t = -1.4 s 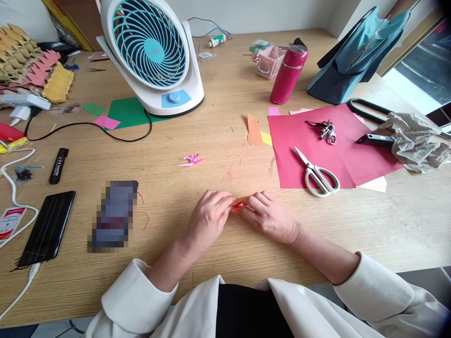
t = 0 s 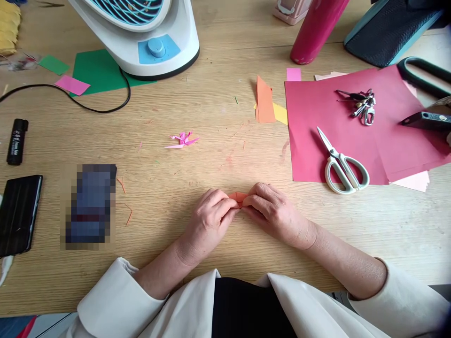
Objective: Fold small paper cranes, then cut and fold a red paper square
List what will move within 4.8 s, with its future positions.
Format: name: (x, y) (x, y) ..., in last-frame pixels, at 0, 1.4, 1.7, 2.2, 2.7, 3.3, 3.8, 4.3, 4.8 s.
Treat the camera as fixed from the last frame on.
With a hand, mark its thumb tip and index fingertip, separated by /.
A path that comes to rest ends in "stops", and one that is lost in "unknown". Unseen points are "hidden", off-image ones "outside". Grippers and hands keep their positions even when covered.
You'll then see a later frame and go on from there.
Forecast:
left hand: (235, 206)/(237, 211) (234, 206)/(235, 211) (233, 206)/(235, 211) (233, 205)/(233, 210) (234, 205)/(233, 210) (232, 206)/(233, 210) (227, 205)/(229, 208) (239, 230)/(244, 206) (239, 232)/(245, 204)
right hand: (245, 207)/(245, 208) (253, 201)/(255, 207) (254, 202)/(257, 208) (258, 201)/(259, 208) (257, 214)/(243, 211) (259, 217)/(240, 209) (259, 216)/(241, 209) (261, 217)/(241, 208) (267, 215)/(251, 209)

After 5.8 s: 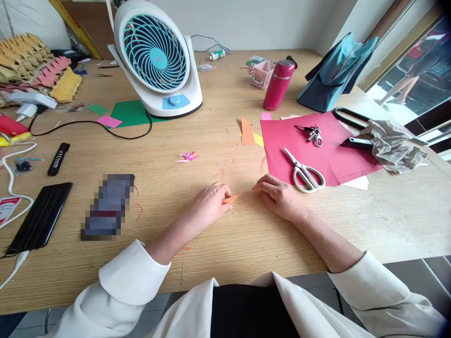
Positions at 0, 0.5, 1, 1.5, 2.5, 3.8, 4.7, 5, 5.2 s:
folded orange origami paper: (230, 199) (218, 180) (220, 188) (221, 193) (221, 187) (218, 184) stops
left hand: (228, 204)/(230, 202) (227, 176)/(226, 172) (228, 184)/(217, 190) (226, 182)/(218, 190) (225, 183)/(221, 187) (225, 184)/(220, 189) (224, 182)/(220, 187) (224, 181)/(218, 186) (223, 178)/(219, 183)
right hand: (265, 191)/(253, 193) (229, 181)/(227, 185) (220, 190)/(226, 199) (220, 194)/(226, 201) (222, 190)/(227, 197) (222, 190)/(228, 193) stops

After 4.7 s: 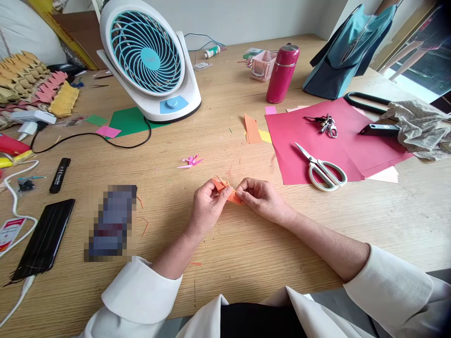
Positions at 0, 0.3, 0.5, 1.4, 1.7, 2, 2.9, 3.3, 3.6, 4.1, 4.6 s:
folded orange origami paper: (228, 192) (228, 191) (226, 190) (231, 192) (233, 193) (230, 194) (230, 193) (234, 205) (240, 209) (238, 200) (242, 193)
left hand: (233, 187)/(228, 192) (233, 186)/(227, 191) (231, 183)/(227, 189) (235, 188)/(230, 192) (230, 188)/(227, 193) (230, 187)/(228, 192) (235, 195)/(233, 199) (240, 209)/(234, 211) (236, 208)/(235, 214) (235, 199)/(235, 191) (236, 194)/(234, 197)
right hand: (233, 194)/(239, 198) (233, 192)/(240, 197) (233, 193)/(239, 196) (237, 190)/(241, 195) (240, 187)/(243, 195) (236, 193)/(242, 200) (234, 195)/(240, 190) (241, 205)/(242, 206) (246, 208)/(245, 210) (246, 202)/(248, 203) (240, 204)/(246, 203)

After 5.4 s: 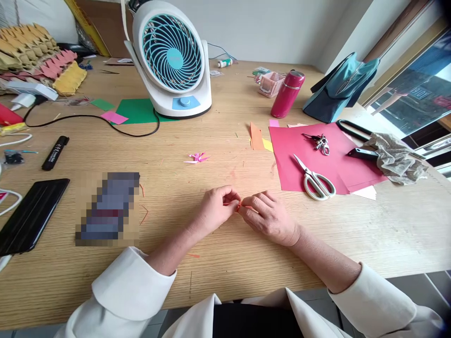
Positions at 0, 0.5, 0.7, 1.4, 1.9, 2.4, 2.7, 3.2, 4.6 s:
left hand: (237, 203)/(240, 204) (231, 207)/(238, 212) (231, 216)/(238, 216) (233, 214)/(235, 217) (231, 214)/(232, 217) (227, 211)/(226, 217) (227, 210)/(225, 217) (227, 209)/(225, 217) (224, 228)/(237, 216)

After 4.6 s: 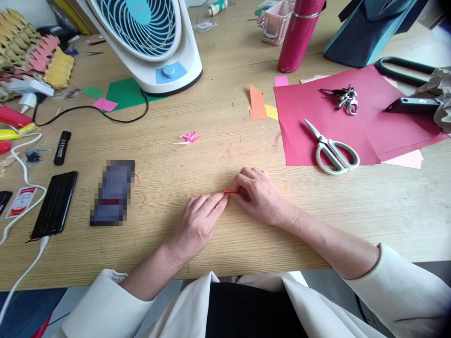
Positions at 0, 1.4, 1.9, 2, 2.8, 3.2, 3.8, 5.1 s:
left hand: (218, 210)/(231, 198) (220, 210)/(233, 197) (219, 214)/(236, 198) (221, 215)/(237, 197) (232, 205)/(236, 204) (232, 201)/(234, 204) (235, 191)/(230, 196) (228, 185)/(225, 193)
right hand: (236, 192)/(237, 194) (242, 192)/(243, 198) (246, 193)/(240, 194) (247, 193)/(240, 194) (242, 195)/(239, 195) (243, 198)/(238, 195) (240, 193)/(241, 191) (249, 178)/(253, 183)

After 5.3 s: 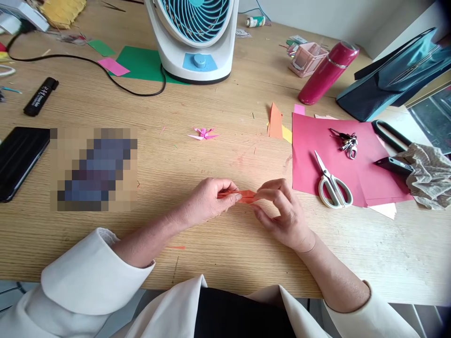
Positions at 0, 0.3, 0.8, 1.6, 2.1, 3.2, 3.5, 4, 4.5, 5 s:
left hand: (243, 196)/(236, 204) (253, 204)/(241, 208) (240, 197)/(232, 202) (249, 200)/(240, 188) (251, 201)/(245, 204) (252, 195)/(246, 198) (247, 194)/(243, 198) (249, 201)/(246, 201) (249, 201)/(239, 205) (248, 204)/(246, 208)
right hand: (256, 204)/(252, 198) (255, 209)/(245, 208) (259, 202)/(257, 197) (241, 208)/(246, 216) (239, 210)/(245, 217) (242, 204)/(247, 211) (253, 195)/(252, 197) (251, 195)/(250, 199) stops

